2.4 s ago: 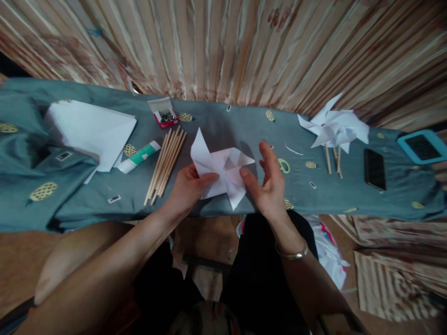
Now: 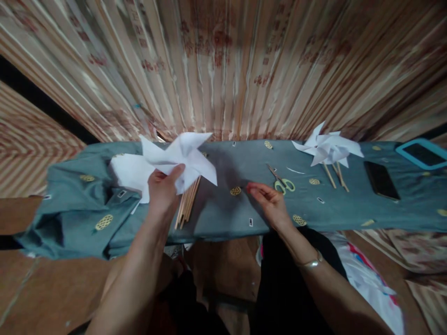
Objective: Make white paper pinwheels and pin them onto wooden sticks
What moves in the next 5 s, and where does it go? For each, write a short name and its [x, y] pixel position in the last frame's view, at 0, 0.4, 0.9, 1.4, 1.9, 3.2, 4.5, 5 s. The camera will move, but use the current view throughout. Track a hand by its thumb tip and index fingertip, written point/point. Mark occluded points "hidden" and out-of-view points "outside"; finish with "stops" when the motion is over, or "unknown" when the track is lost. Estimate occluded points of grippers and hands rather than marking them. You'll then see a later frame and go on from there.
white paper pinwheel: [179, 162] [126, 156] [123, 151] [126, 149] [131, 149] [137, 149] [203, 166] [202, 166]
left hand: [189, 165]/[181, 163] [134, 158]/[127, 155] [130, 152]/[124, 150] [131, 152]/[126, 153] [137, 153]/[131, 152] [142, 153]/[138, 153] [206, 170]/[201, 169] [205, 170]/[201, 168]
right hand: [250, 189]/[248, 186] [225, 203]/[222, 203] [178, 216]/[171, 205] [195, 169]/[189, 169] [191, 158]/[190, 158] unknown

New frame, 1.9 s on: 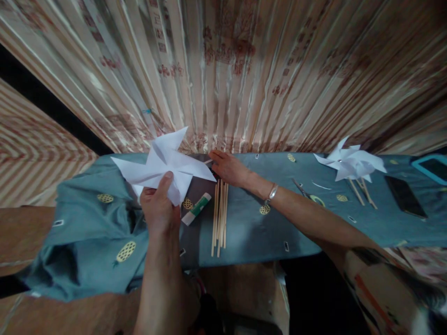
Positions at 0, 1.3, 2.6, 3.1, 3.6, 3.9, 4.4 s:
white paper pinwheel: [167, 167] [173, 168] [240, 184] [239, 184] [246, 187] [248, 190] [256, 192]
left hand: [174, 172]/[166, 171] [178, 172]/[173, 172] [244, 189]/[238, 188] [243, 189]/[237, 186] [250, 193]/[243, 189] [252, 195]/[245, 189] [258, 197]/[252, 192]

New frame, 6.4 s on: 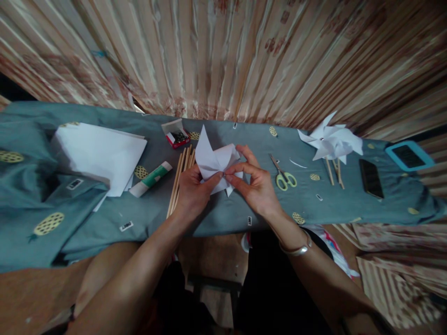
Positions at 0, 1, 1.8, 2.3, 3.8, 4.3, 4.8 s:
right hand: [225, 175]/[225, 175] [225, 177]/[225, 177] [225, 177]/[226, 177] [224, 176]/[224, 177] [225, 175]/[238, 145] [224, 175]/[237, 147] [225, 176]/[235, 150]

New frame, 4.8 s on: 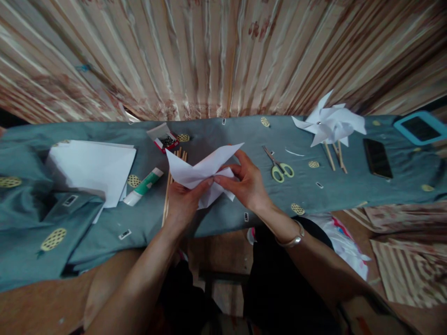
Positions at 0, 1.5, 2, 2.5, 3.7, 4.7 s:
white paper pinwheel: [207, 173] [206, 175] [206, 174] [206, 175] [216, 174] [247, 165]
metal thumbtack: [213, 177] [212, 178] [212, 176] [211, 177] [222, 176] [252, 168]
left hand: [214, 179]/[208, 170] [212, 179]/[204, 175] [212, 179]/[206, 174] [214, 181]/[206, 172] [194, 171]/[194, 167] [188, 178]/[185, 181]
right hand: [210, 178]/[222, 149] [210, 177]/[220, 153] [210, 176]/[220, 151] [211, 178]/[218, 156] [221, 177]/[227, 155] [253, 169]/[257, 149]

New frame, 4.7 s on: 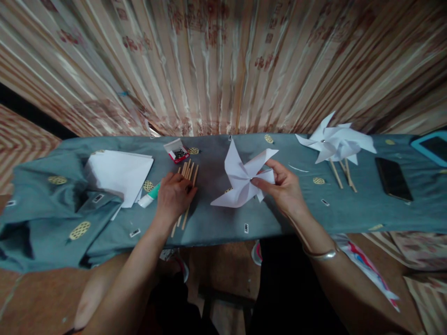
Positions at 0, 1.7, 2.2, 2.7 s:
white paper pinwheel: [247, 177] [261, 214] [264, 218] [264, 223]
left hand: [195, 186]/[192, 189] [226, 206]/[225, 216] [227, 209]/[228, 214] [223, 210]/[225, 216]
right hand: [252, 180]/[257, 163] [262, 213]/[286, 170] [267, 222]/[267, 182] [263, 223]/[268, 183]

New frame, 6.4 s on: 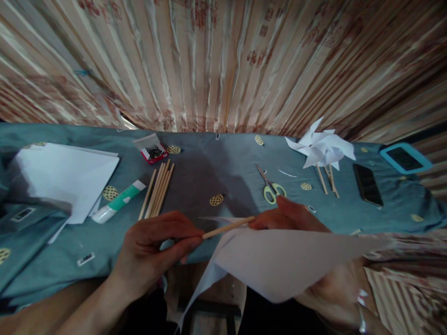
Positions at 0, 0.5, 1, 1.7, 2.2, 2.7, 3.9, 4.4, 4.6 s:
white paper pinwheel: hidden hidden hidden [208, 164] [188, 137] [193, 130] [231, 144] [218, 138] [224, 143]
metal thumbtack: hidden hidden hidden [209, 164] [190, 135] [194, 129] [232, 146] [219, 137] [225, 142]
wooden stick: [220, 231] [216, 231] [215, 234] [185, 220] [184, 195] [192, 185] [213, 191] [203, 193] [205, 196]
left hand: [202, 237]/[207, 244] [195, 239]/[202, 243] [193, 240]/[203, 244] [197, 206]/[195, 201] [192, 178]/[187, 173] [194, 181]/[192, 174] [216, 195]/[211, 190] [208, 191]/[203, 185] [211, 194]/[206, 189]

